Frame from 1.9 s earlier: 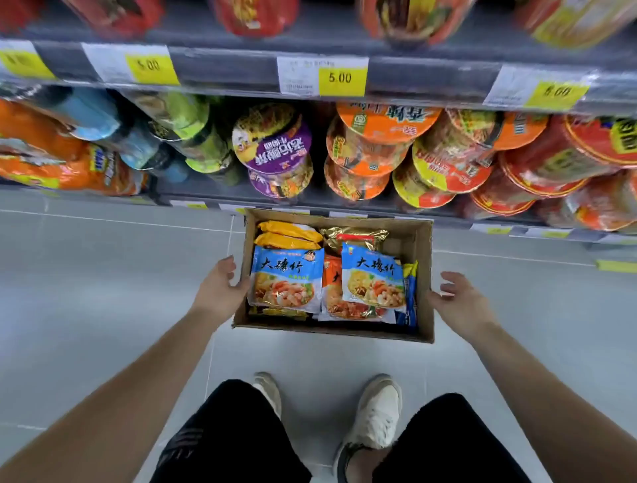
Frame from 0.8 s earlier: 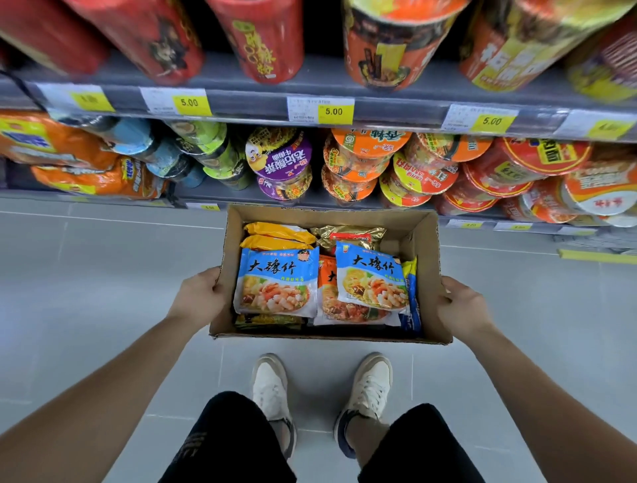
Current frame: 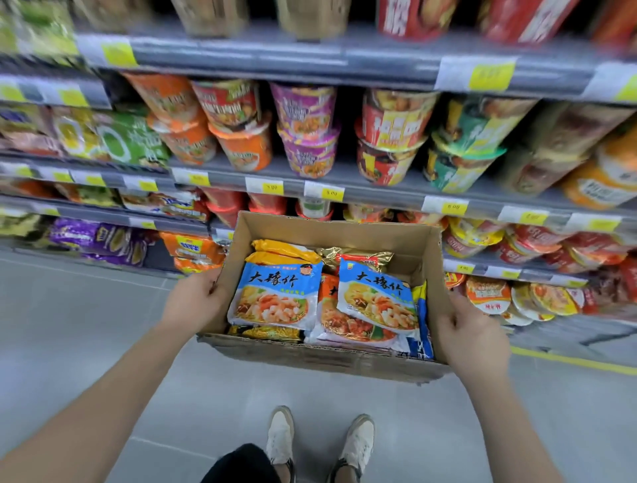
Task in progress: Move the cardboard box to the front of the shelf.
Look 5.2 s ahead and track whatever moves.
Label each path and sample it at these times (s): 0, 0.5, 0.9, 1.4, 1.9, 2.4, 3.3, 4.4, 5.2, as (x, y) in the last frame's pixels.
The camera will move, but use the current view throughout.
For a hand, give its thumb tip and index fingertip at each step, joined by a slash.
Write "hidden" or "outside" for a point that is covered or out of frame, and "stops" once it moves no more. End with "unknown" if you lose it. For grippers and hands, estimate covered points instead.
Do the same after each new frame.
open cardboard box: (327, 294) (298, 283) (224, 302) (43, 386) outside outside outside outside outside
left hand: (217, 287)/(221, 295) (151, 287)/(151, 296) (62, 336)/(80, 326) outside outside outside outside outside outside
right hand: (451, 317)/(442, 306) (447, 284)/(434, 269) (365, 242)/(350, 226) (172, 255)/(164, 251) outside outside outside outside outside

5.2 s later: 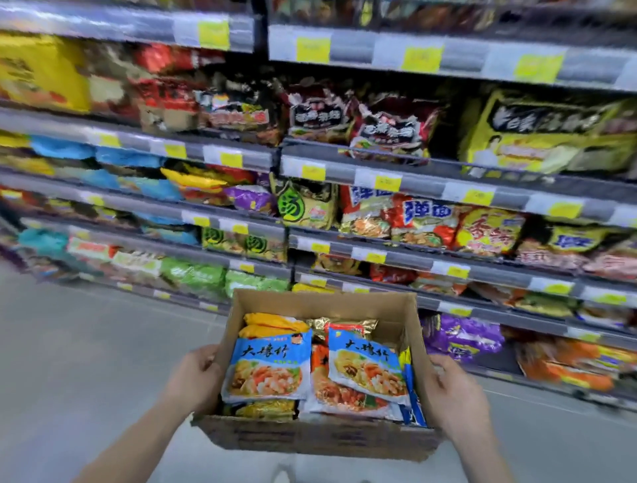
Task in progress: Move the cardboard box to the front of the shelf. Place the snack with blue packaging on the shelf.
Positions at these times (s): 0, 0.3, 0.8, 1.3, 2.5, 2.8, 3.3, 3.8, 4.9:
open cardboard box: (320, 370) (351, 365) (366, 374) (358, 388) (355, 381) stops
blue snack packet: (268, 367) (268, 367) (268, 367) (268, 367) (268, 367) (342, 374) (343, 377) (348, 374) (414, 225)
blue snack packet: (367, 365) (367, 365) (367, 365) (367, 365) (367, 365) (362, 371) (363, 378) (370, 374) (555, 226)
left hand: (226, 355)/(233, 360) (264, 338)/(274, 343) (290, 350)/(294, 353) (294, 378)/(299, 377) (310, 365)/(305, 355) (326, 372)/(317, 361) (329, 389)/(313, 360) (329, 379)/(325, 372) (390, 230)/(382, 223)
right hand: (423, 369)/(421, 362) (449, 373)/(445, 367) (449, 400)/(449, 395) (421, 409)/(419, 412) (404, 392)/(407, 396) (377, 387)/(391, 391) (371, 394)/(385, 400) (374, 396)/(378, 394) (522, 268)/(534, 260)

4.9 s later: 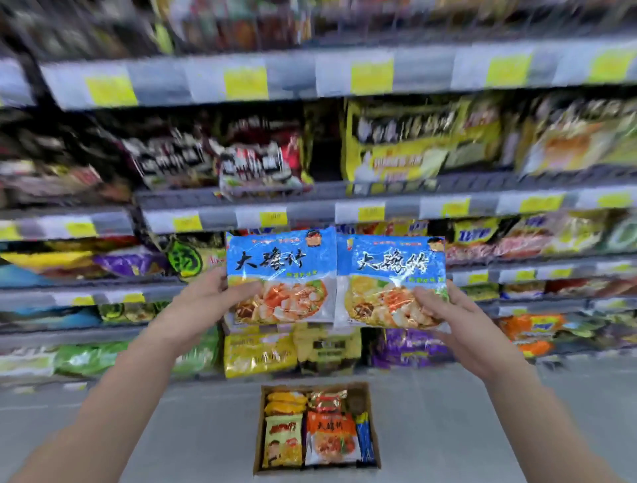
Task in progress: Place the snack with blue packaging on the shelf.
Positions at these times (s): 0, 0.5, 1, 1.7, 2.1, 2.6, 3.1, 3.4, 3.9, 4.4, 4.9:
blue snack packet: (391, 282) hidden hidden hidden hidden hidden hidden hidden outside outside outside
left hand: (266, 281)/(263, 270) (200, 63)/(218, 45) outside outside outside outside outside outside unknown
right hand: (417, 288)/(427, 276) outside outside unknown

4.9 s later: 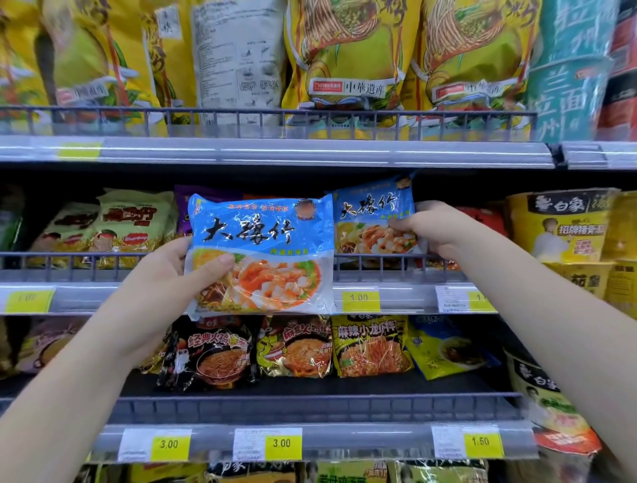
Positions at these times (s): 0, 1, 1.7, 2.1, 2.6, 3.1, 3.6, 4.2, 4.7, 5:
blue snack packet: (260, 255) (286, 248) (333, 220) (363, 215) (362, 222) (364, 231) (363, 230) (354, 231) (354, 231) hidden
blue snack packet: (374, 217) (379, 233) hidden hidden hidden hidden hidden hidden hidden hidden
left hand: (235, 256)/(237, 245) (272, 240)/(262, 229) (315, 217)/(313, 223) (355, 210)/(319, 193) (347, 238)/(320, 210) (349, 244)/(320, 216) (348, 232)/(324, 201) (316, 271)/(301, 248) (121, 446)/(113, 408) outside
right hand: (380, 222)/(401, 217) (395, 242)/(405, 226) (374, 206)/(383, 211) (391, 216)/(409, 208) (387, 234)/(402, 219) (393, 239)/(417, 219) (387, 230)/(406, 217) (330, 274)/(337, 262) (163, 434)/(175, 404) outside

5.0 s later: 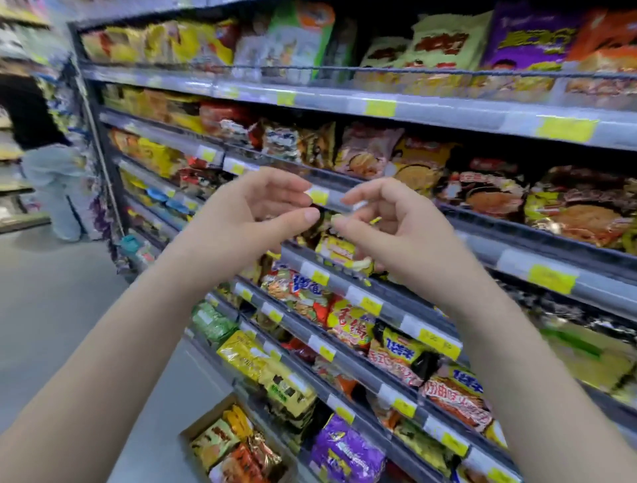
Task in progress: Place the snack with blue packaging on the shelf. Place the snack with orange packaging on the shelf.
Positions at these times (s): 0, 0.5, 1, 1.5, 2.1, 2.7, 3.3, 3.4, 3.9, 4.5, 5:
orange snack packet: (239, 467) (239, 467) (239, 467) (239, 467) (239, 467) (239, 467) (239, 467) (239, 467) (235, 472) (235, 453) (227, 432)
orange snack packet: hidden hidden hidden hidden hidden hidden hidden hidden hidden outside (236, 478)
left hand: (316, 211)/(311, 188) (66, 276)/(78, 260) (157, 270)/(162, 263) (196, 280)/(201, 278) (210, 299)/(217, 298) (224, 372)/(229, 371) (233, 445)/(237, 441) (234, 446)/(238, 442) (229, 463)/(232, 457) (235, 449)/(235, 448) (227, 430)/(229, 429)
right hand: (334, 215)/(344, 204) (98, 280)/(115, 271) (169, 280)/(178, 276) (210, 283)/(216, 283) (225, 305)/(234, 308) (241, 395)/(246, 397) (243, 475)/outside (244, 482)/outside outside (246, 467)/(252, 479) outside

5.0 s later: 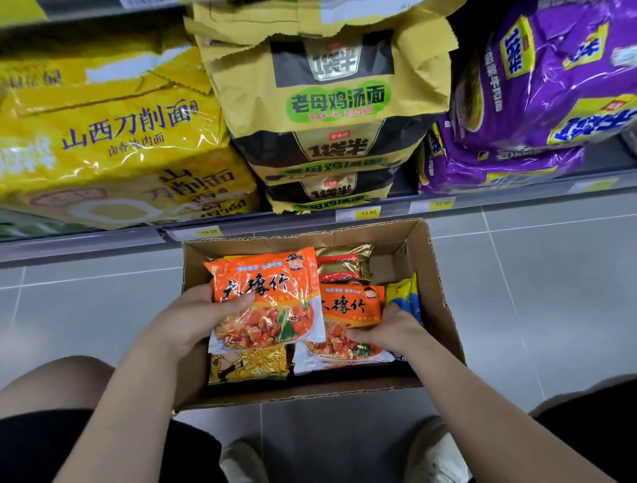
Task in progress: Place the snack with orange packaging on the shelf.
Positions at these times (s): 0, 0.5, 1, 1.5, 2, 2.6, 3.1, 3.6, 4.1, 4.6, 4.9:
orange snack packet: (266, 300) (262, 294) (193, 225) hidden hidden hidden hidden hidden hidden hidden hidden
orange snack packet: (343, 325) (362, 299) outside hidden hidden hidden hidden hidden hidden hidden hidden
left hand: (261, 297)/(256, 291) (260, 288)/(251, 282) (144, 220)/(163, 229) unknown
right hand: (343, 334)/(374, 318) (361, 308)/(367, 300) outside/(585, 167) unknown

